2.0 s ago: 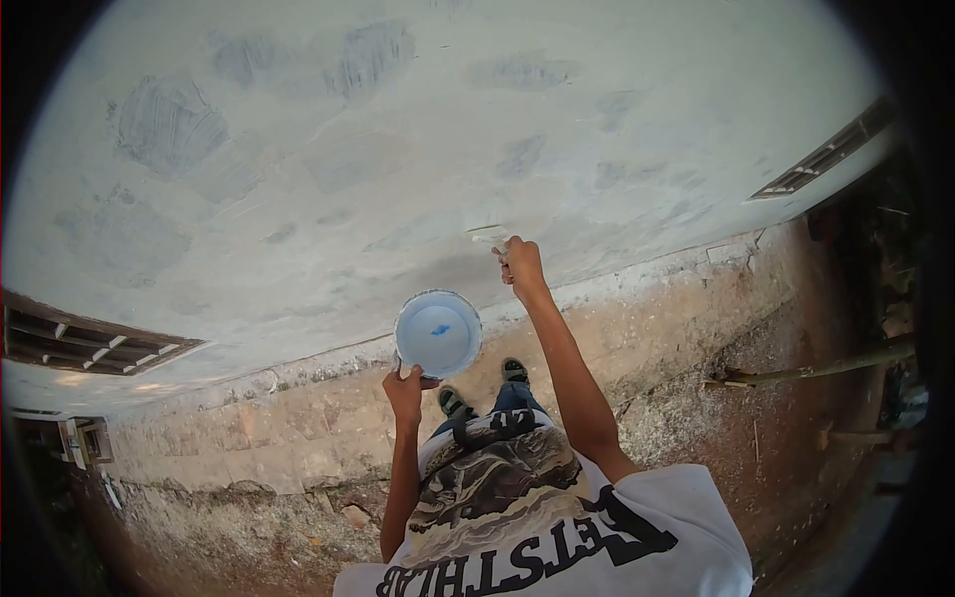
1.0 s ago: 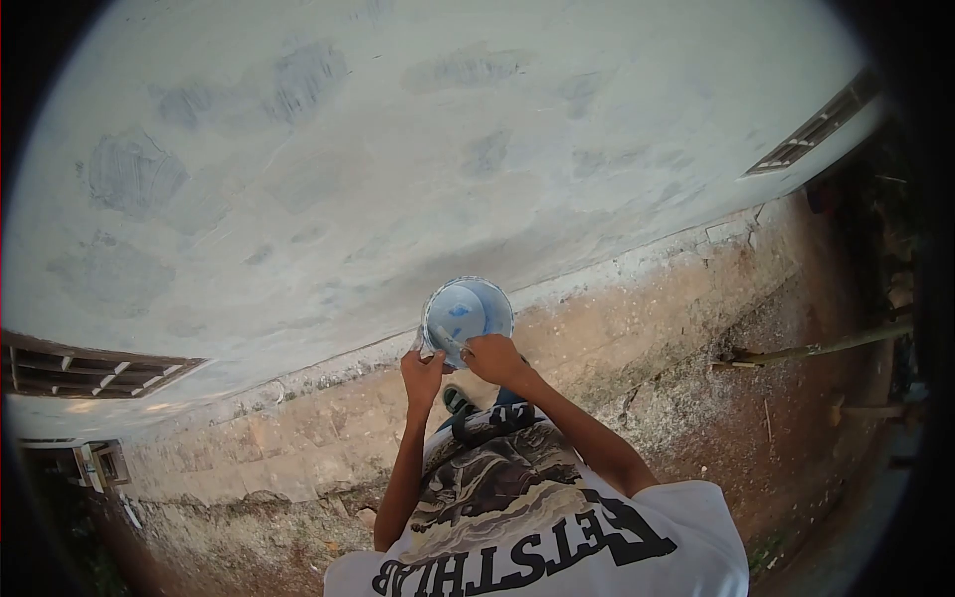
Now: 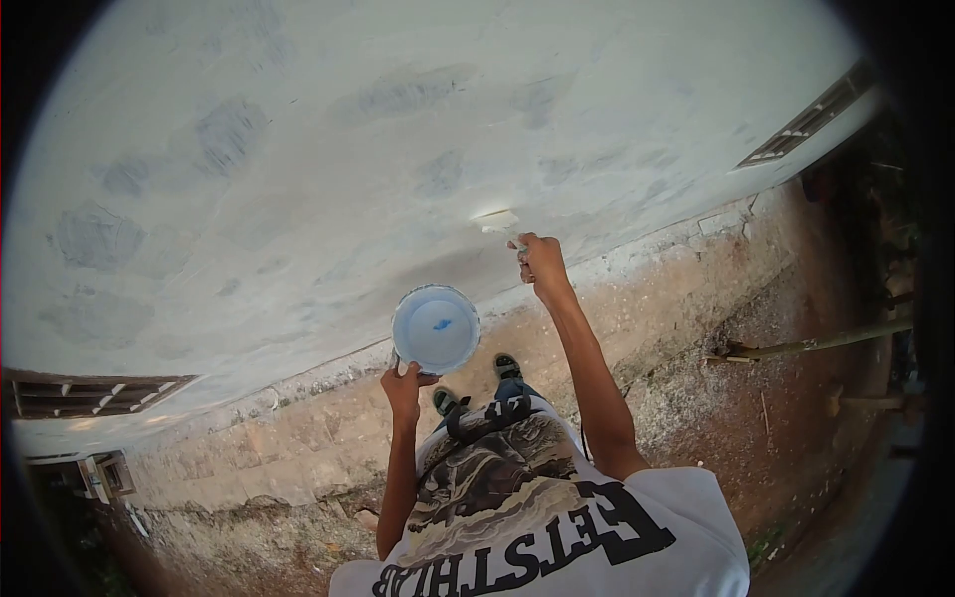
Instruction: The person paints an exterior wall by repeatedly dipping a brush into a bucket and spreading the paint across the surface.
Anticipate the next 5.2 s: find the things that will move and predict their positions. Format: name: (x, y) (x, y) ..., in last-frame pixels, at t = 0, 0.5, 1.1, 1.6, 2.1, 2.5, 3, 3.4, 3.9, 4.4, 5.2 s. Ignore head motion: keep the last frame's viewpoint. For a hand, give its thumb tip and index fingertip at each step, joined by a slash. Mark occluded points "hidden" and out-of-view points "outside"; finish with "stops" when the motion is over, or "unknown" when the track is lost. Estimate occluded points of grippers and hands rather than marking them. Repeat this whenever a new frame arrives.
light blue paint bucket: (436, 330) (432, 331) (430, 330) (437, 328) (484, 311) (498, 300) (473, 318) (438, 333) (405, 347) (398, 353) (430, 330)
paint-covered brush: (504, 231) (514, 262) (525, 243) (516, 237) (489, 317) (490, 317) (514, 250) (489, 183) (460, 220) (469, 264) (459, 334)
left hand: (416, 361)/(414, 360) (414, 364)/(414, 364) (412, 364)/(412, 363) (418, 362)/(417, 359) (459, 341)/(454, 347) (476, 332)/(470, 336) (456, 349)/(450, 346) (421, 365)/(420, 366) (387, 378)/(387, 378) (379, 383)/(378, 381) (408, 361)/(406, 359)
right hand: (523, 234)/(509, 242) (538, 270)/(521, 278) (553, 261)/(533, 270) (543, 258)/(526, 266) (500, 337)/(512, 340) (501, 320)/(502, 319) (547, 262)/(528, 273) (519, 186)/(494, 199) (482, 215)/(468, 226) (485, 265)/(473, 273) (475, 355)/(487, 346)

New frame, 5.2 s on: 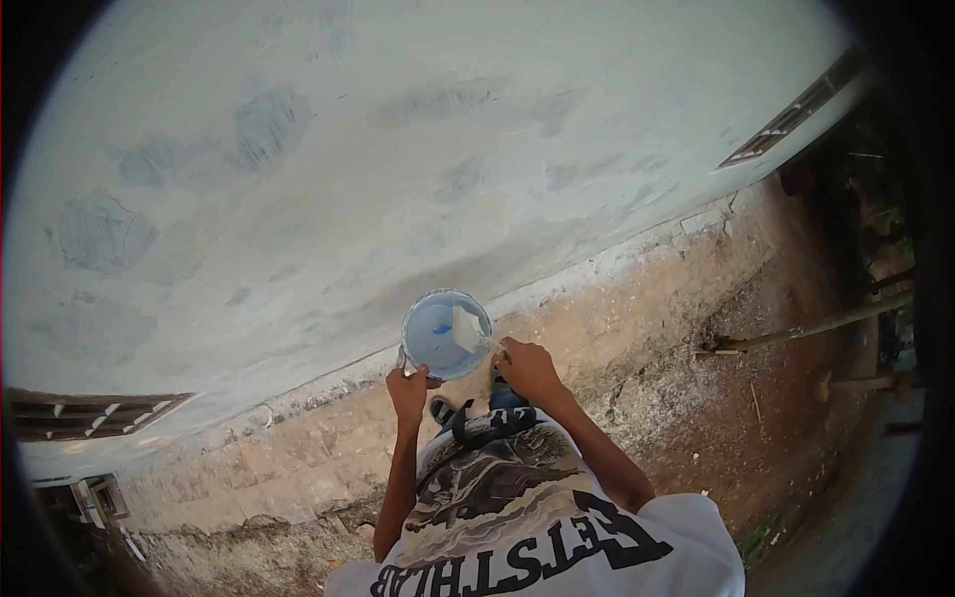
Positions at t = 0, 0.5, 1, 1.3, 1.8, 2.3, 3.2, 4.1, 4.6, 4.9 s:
light blue paint bucket: (445, 334) (491, 305) (473, 310) (455, 326) (383, 362) (375, 365) (413, 342) (455, 339) (461, 344) (447, 340)
paint-covered brush: (477, 336) (479, 331) (515, 284) (526, 254) (420, 277) (402, 272) (496, 266) (461, 345) (458, 362) (452, 349)
left hand: (425, 366)/(421, 364) (469, 336)/(463, 341) (457, 338)/(452, 340) (433, 353)/(428, 354) (367, 390)/(366, 386) (359, 390)/(358, 387) (391, 373)/(388, 367) (442, 372)/(437, 375) (455, 379)/(444, 379) (438, 380)/(432, 377)
right hand: (495, 355)/(505, 346) (494, 342)/(500, 336) (552, 313)/(542, 307) (526, 299)/(525, 286) (405, 328)/(425, 307) (382, 313)/(406, 299) (476, 297)/(482, 291) (483, 359)/(488, 352) (469, 361)/(469, 358) (496, 349)/(489, 351)

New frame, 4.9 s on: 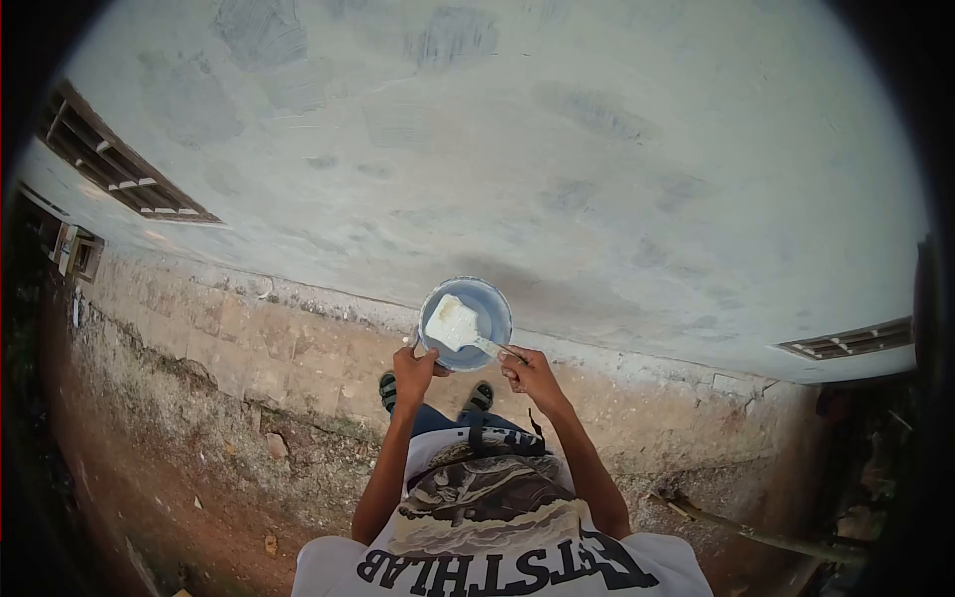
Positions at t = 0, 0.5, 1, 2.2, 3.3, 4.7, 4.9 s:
light blue paint bucket: (466, 324) (432, 317) (375, 328) (342, 323) (337, 321) (342, 317) (352, 316)
paint-covered brush: (466, 331) (502, 276) (472, 211) (510, 231) (355, 303) (339, 319) (335, 322)
left hand: (434, 351)/(430, 346) (399, 338)/(399, 339) (341, 345)/(343, 340) (308, 339)/(312, 334) (306, 336)/(309, 338) (309, 333)/(313, 333) (317, 333)/(320, 334)
right hand: (502, 357)/(494, 355) (505, 330)/(496, 324) (417, 236)/(454, 233) (467, 257)/(500, 252) (358, 354)/(370, 330) (357, 345)/(355, 345) (350, 345)/(348, 344)

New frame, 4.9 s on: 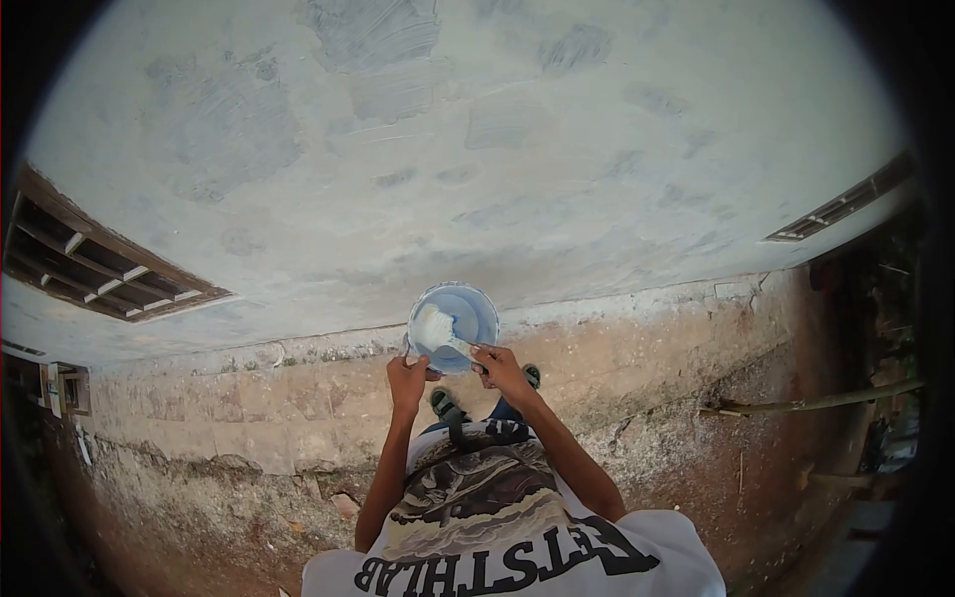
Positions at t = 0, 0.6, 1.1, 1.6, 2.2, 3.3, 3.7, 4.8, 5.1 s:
light blue paint bucket: (454, 327) (464, 323) (473, 317) (451, 330) (432, 338) (439, 332) (443, 331) (470, 319) (466, 324)
paint-covered brush: (448, 336) (488, 315) (489, 311) (527, 282) (545, 239) (559, 222) (499, 318) (497, 317) (551, 268)
left hand: (425, 356)/(424, 358) (434, 348)/(433, 345) (444, 342)/(444, 340) (426, 358)/(425, 358) (409, 365)/(409, 365) (416, 360)/(415, 358) (419, 359)/(416, 361) (441, 341)/(441, 347) (436, 348)/(434, 343)
right hand: (476, 351)/(467, 352) (521, 341)/(509, 341) (527, 342)/(513, 333) (544, 308)/(534, 310) (565, 261)/(561, 267) (580, 228)/(569, 235) (532, 339)/(528, 339) (533, 341)/(525, 346) (578, 284)/(570, 292)

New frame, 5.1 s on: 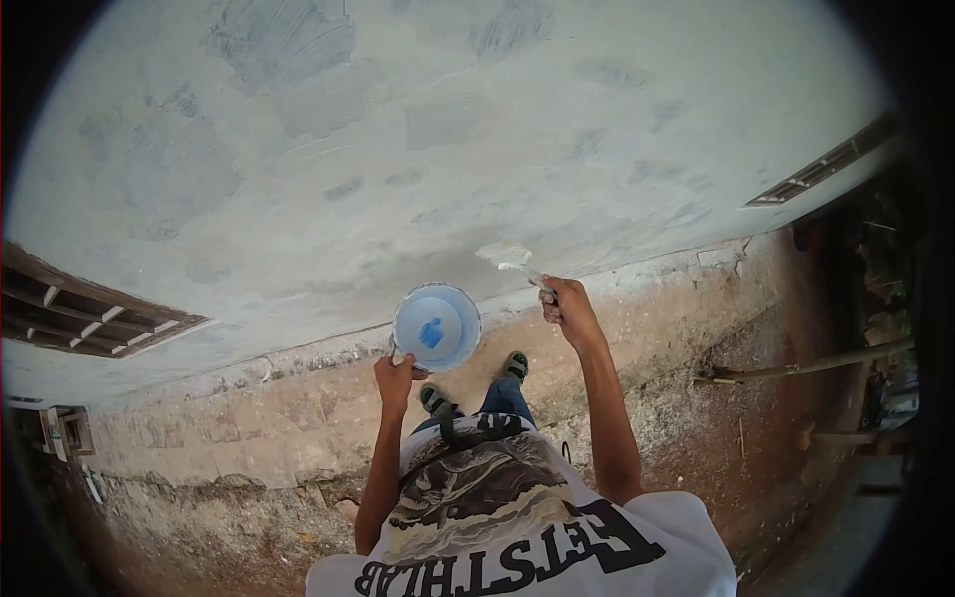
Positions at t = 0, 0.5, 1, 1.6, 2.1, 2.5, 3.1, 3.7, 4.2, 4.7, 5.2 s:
light blue paint bucket: (437, 327) (429, 328) (428, 332) (423, 335) (422, 331) (431, 324) (435, 333) (421, 331) (410, 333) (399, 330) (386, 342)
paint-covered brush: (516, 264) (533, 222) (533, 187) (512, 250) (541, 256) (481, 301) (424, 345) (411, 343) (415, 332) (436, 286) (408, 257)
left hand: (409, 355)/(408, 350) (405, 357)/(404, 358) (404, 361)/(401, 361) (398, 365)/(398, 366) (400, 361)/(398, 363) (409, 353)/(408, 356) (412, 363)/(409, 365) (396, 366)/(395, 364) (387, 364)/(388, 365) (379, 360)/(381, 360) (369, 376)/(370, 376)
right hand: (546, 278)/(538, 287) (572, 234)/(552, 240) (574, 185)/(561, 190) (525, 248)/(521, 256) (568, 256)/(549, 263) (518, 318)/(516, 319) (433, 362)/(444, 360) (437, 357)/(433, 350) (454, 352)/(446, 351) (477, 310)/(462, 315) (439, 262)/(428, 272)

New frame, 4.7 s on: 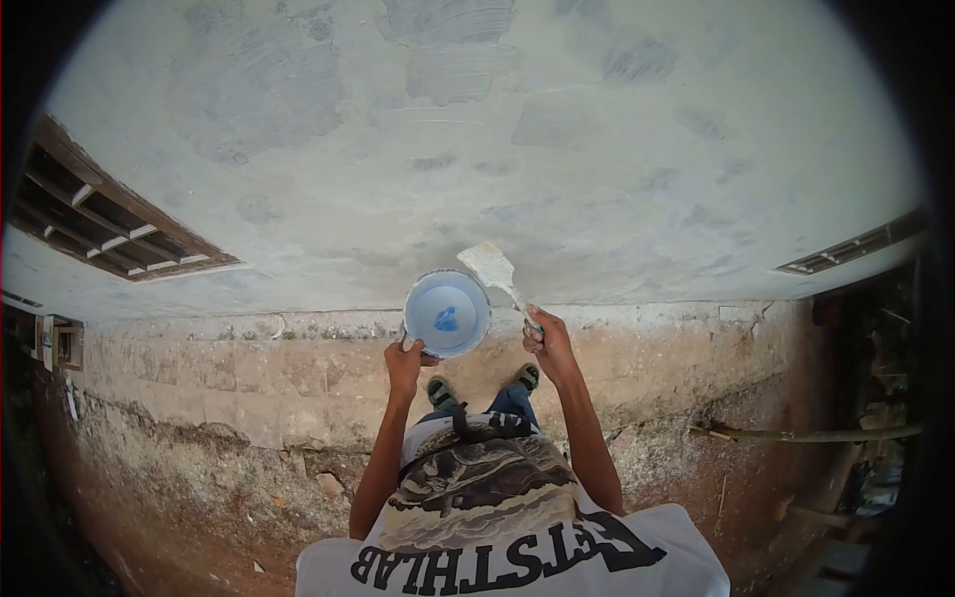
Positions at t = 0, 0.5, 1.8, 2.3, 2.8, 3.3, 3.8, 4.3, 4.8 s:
light blue paint bucket: (446, 313) (429, 323) (422, 324) (432, 323) (415, 323) (411, 314) (404, 323) (414, 315) (412, 316)
paint-covered brush: (500, 278) (479, 244) (444, 330) (421, 320) (411, 315) (396, 314) (395, 315) (419, 309) (401, 331)
left hand: (420, 339)/(420, 340) (405, 352)/(404, 353) (400, 356)/(401, 358) (406, 357)/(402, 357) (389, 360)/(389, 361) (385, 356)/(386, 359) (380, 360)/(379, 362) (389, 358)/(388, 358) (392, 362)/(389, 360)
right hand: (535, 309)/(518, 311) (508, 256)/(495, 263) (475, 341)/(476, 345) (429, 343)/(429, 328) (437, 351)/(429, 328) (414, 342)/(403, 319) (424, 342)/(411, 324) (431, 330)/(437, 314) (419, 336)/(422, 336)

